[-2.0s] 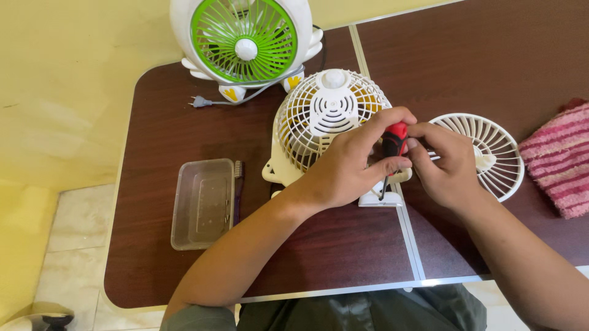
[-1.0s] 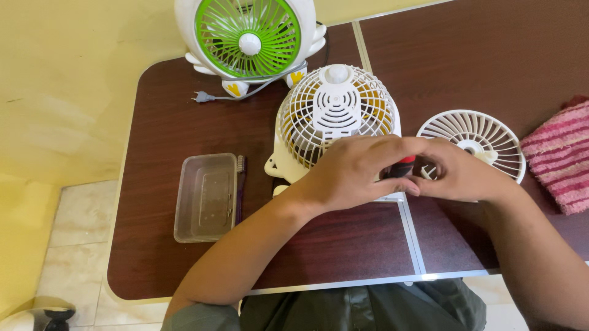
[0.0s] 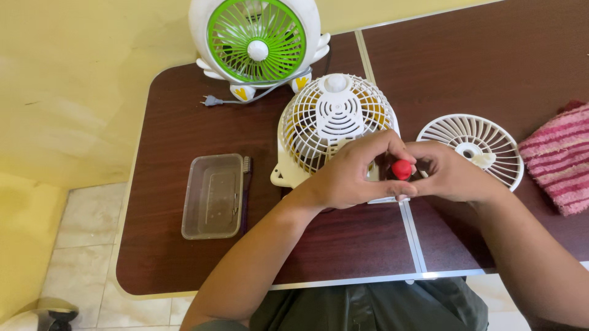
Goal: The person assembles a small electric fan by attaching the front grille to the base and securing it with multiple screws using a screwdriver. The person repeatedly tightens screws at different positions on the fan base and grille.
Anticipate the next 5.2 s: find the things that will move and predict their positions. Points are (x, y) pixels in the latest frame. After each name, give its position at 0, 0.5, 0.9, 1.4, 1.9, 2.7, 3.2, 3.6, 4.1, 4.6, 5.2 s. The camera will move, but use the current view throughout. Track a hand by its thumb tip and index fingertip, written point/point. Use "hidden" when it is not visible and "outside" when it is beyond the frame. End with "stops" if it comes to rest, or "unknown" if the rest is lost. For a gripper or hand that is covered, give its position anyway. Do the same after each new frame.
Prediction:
left hand: (410, 196)/(407, 165) (409, 187)/(421, 171) (417, 197)/(411, 168) (407, 187)/(417, 166) (412, 195)/(420, 161) (413, 195)/(419, 161) (412, 193)/(409, 159) (411, 193)/(416, 158) (407, 196)/(409, 157) (402, 185)/(416, 160) (403, 187)/(412, 155)
right hand: (401, 195)/(392, 173) (407, 192)/(400, 178) (405, 197)/(397, 177) (411, 183)/(403, 177) (411, 186)/(403, 173) (412, 186)/(403, 167) (424, 188)/(397, 164) (410, 183)/(398, 166) (417, 195)/(395, 169) (411, 178)/(408, 176) (407, 184)/(393, 163)

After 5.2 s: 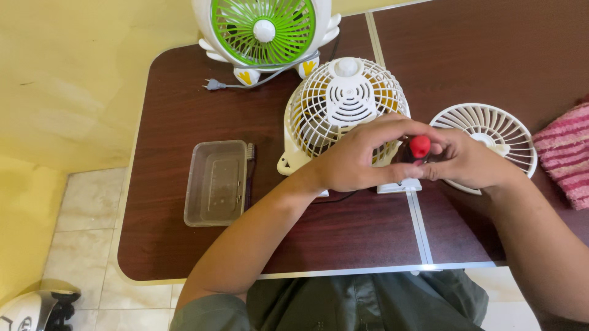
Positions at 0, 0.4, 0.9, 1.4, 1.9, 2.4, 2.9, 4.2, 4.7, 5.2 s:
red and black screwdriver: (417, 152) (412, 160) (416, 158) (415, 158) (415, 161) (414, 153) (410, 147) (371, 123) (313, 142) (307, 143)
white fan body with yellow blades: (347, 114) (347, 114) (347, 114) (347, 114) (347, 114) (347, 114) (347, 114) (359, 120) (351, 120) (347, 122)
left hand: (417, 178)/(427, 144) (417, 188)/(420, 153) (415, 177)/(425, 148) (421, 192)/(422, 149) (422, 190)/(421, 149) (418, 177)/(426, 146) (420, 175)/(419, 134) (384, 140)/(371, 108) (327, 148)/(316, 118) (322, 149)/(305, 120)
right hand: (418, 175)/(403, 153) (421, 183)/(407, 161) (420, 170)/(416, 169) (416, 177)/(410, 162) (421, 178)/(409, 161) (420, 176)/(411, 159) (404, 193)/(409, 174) (429, 177)/(419, 163) (409, 188)/(406, 164) (340, 219)/(333, 203)

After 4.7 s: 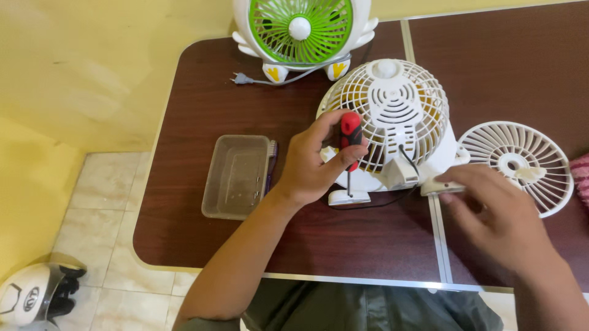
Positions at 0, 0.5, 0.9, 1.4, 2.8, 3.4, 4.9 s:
red and black screwdriver: (351, 143) (342, 142) (356, 157) (368, 173) (366, 172) (363, 171) (359, 175)
left hand: (366, 150)/(356, 118) (357, 150)/(342, 119) (372, 176)/(360, 134) (366, 173)/(380, 153) (354, 183)/(385, 162) (371, 193)/(377, 158) (351, 194)/(372, 170)
right hand: (442, 200)/(441, 175) (365, 223)/(358, 206) (368, 205)/(369, 179) (362, 208)/(361, 187) (355, 197)/(352, 195) (356, 197)/(356, 193) (358, 191)/(355, 177)

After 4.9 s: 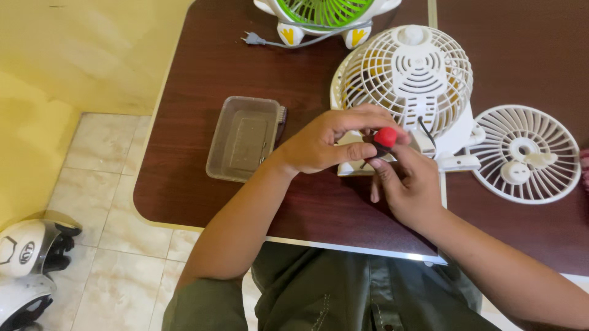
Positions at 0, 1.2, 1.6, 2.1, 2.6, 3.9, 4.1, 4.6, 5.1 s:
red and black screwdriver: (380, 144) (322, 116) (318, 151) (369, 192) (386, 189) (408, 197) (403, 174) (426, 127) (427, 138)
white fan body with yellow blades: (405, 97) (402, 96) (413, 101) (425, 97) (442, 89) (458, 90) (457, 95) stops
left hand: (375, 161)/(398, 137) (343, 110)/(337, 97) (333, 154)/(327, 139) (392, 199)/(385, 172) (403, 191)/(393, 176) (434, 200)/(422, 183) (414, 184)/(419, 162) (436, 141)/(433, 110) (440, 155)/(438, 117)
right hand: (374, 163)/(372, 148) (352, 182)/(345, 159) (400, 196)/(379, 173) (403, 190)/(396, 170) (433, 202)/(430, 188) (443, 192)/(422, 198) (464, 195)/(438, 194) (494, 187)/(499, 180) (484, 144)/(482, 137)

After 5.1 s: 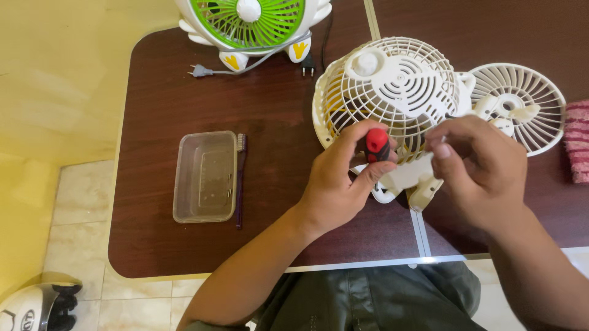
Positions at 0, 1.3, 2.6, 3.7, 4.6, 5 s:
red and black screwdriver: (376, 150) (393, 181) (392, 170) (397, 165) (390, 160) (396, 162)
left hand: (394, 165)/(382, 126) (398, 201)/(386, 164) (394, 195)/(386, 150) (386, 186)/(386, 146) (388, 186)/(386, 143) (389, 188)/(387, 147)
right hand: (439, 144)/(436, 136) (392, 200)/(400, 164) (387, 189)/(391, 150) (398, 183)/(399, 143) (399, 168)/(399, 138) (394, 176)/(405, 139)

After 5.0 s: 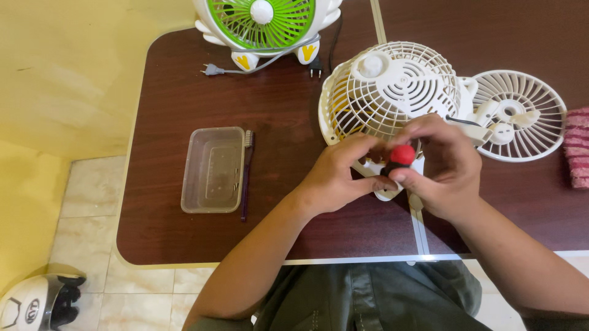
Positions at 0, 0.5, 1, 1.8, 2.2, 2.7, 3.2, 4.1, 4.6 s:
red and black screwdriver: (397, 161) (397, 160) (398, 154) (396, 156) (393, 154) (386, 140) (336, 173) (313, 199) (314, 198)
white fan body with yellow blades: (394, 110) (394, 110) (394, 110) (394, 110) (394, 110) (394, 110) (390, 105) (374, 114) (371, 113)
left hand: (390, 186)/(388, 148) (387, 184)/(387, 151) (387, 180)/(389, 148) (390, 188)/(390, 152) (384, 182)/(387, 152) (387, 172)/(380, 144) (325, 186)/(321, 167) (305, 206)/(304, 191) (307, 205)/(306, 187)
right hand: (394, 173)/(405, 138) (397, 176)/(409, 135) (410, 154)/(410, 129) (397, 164)/(412, 126) (399, 163)/(407, 127) (419, 144)/(415, 132) (376, 198)/(380, 183) (372, 199)/(372, 186) (370, 198)/(374, 189)

